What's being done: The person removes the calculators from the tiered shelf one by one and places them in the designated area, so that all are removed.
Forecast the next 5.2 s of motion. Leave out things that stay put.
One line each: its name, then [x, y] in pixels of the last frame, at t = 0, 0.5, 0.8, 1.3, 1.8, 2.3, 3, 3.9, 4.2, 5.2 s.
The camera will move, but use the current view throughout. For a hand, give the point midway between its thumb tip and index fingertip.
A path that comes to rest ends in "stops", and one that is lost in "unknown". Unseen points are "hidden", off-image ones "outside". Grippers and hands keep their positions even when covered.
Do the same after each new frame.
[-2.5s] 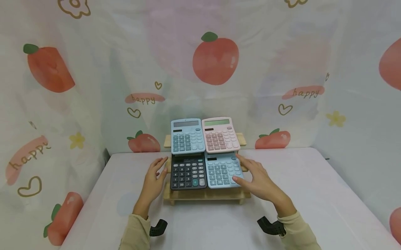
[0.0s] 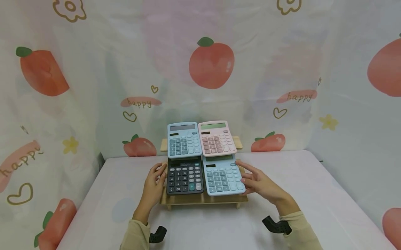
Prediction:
light blue calculator: [224, 175] [231, 176] [237, 175] [249, 172] [258, 169] [267, 164] [264, 163] [257, 168] stops
right hand: [244, 169] [251, 168] [257, 168] [270, 166] [278, 164] [288, 158] [287, 159] [279, 166] [278, 167] [279, 169]

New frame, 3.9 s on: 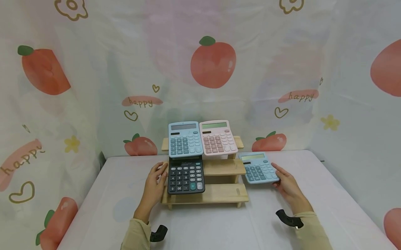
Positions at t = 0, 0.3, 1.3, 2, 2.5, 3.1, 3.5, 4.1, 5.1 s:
right hand: [280, 165] [279, 167] [280, 169] [282, 168] [284, 167] [280, 162] [273, 160] [259, 160] [226, 175]

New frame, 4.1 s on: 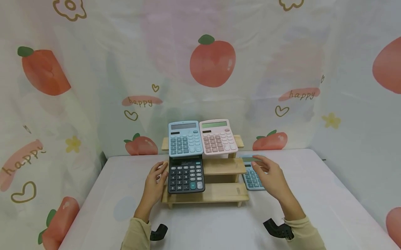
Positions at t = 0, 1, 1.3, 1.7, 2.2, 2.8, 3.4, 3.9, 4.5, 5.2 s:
black calculator: [186, 174] [186, 174] [186, 174] [186, 174] [187, 175] [187, 175] [190, 177] [196, 179] [208, 184] [224, 171]
right hand: [259, 159] [226, 174] [220, 175] [213, 177] [208, 179] [209, 178] [213, 180] [219, 181] [233, 178] [252, 167]

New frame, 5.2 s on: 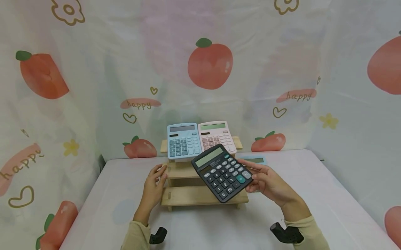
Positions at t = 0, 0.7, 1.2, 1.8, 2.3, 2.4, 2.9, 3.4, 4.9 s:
black calculator: [222, 173] [246, 155] [258, 149] [266, 149] [273, 150] [274, 151] [281, 155] [288, 163] [285, 171]
right hand: [250, 168] [275, 155] [288, 150] [295, 150] [301, 151] [302, 151] [308, 159] [314, 167] [313, 173]

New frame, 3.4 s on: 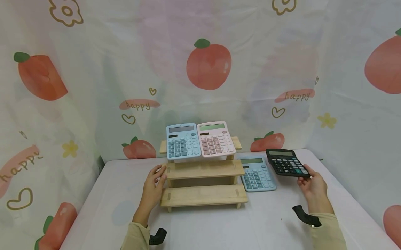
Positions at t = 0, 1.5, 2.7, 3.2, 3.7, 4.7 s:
right hand: [313, 166] [312, 173] [302, 161] [290, 156] [277, 155] [250, 149]

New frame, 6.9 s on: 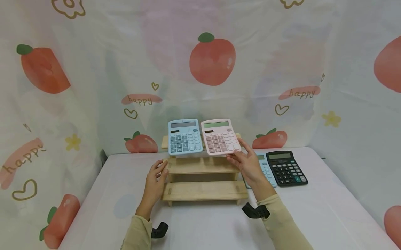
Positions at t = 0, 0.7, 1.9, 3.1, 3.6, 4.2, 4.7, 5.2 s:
pink calculator: [221, 137] [222, 139] [226, 147] [249, 157] [261, 164] [269, 170] [272, 175] [274, 184]
right hand: [243, 144] [245, 146] [250, 154] [273, 167] [285, 172] [295, 179] [299, 186] [301, 195]

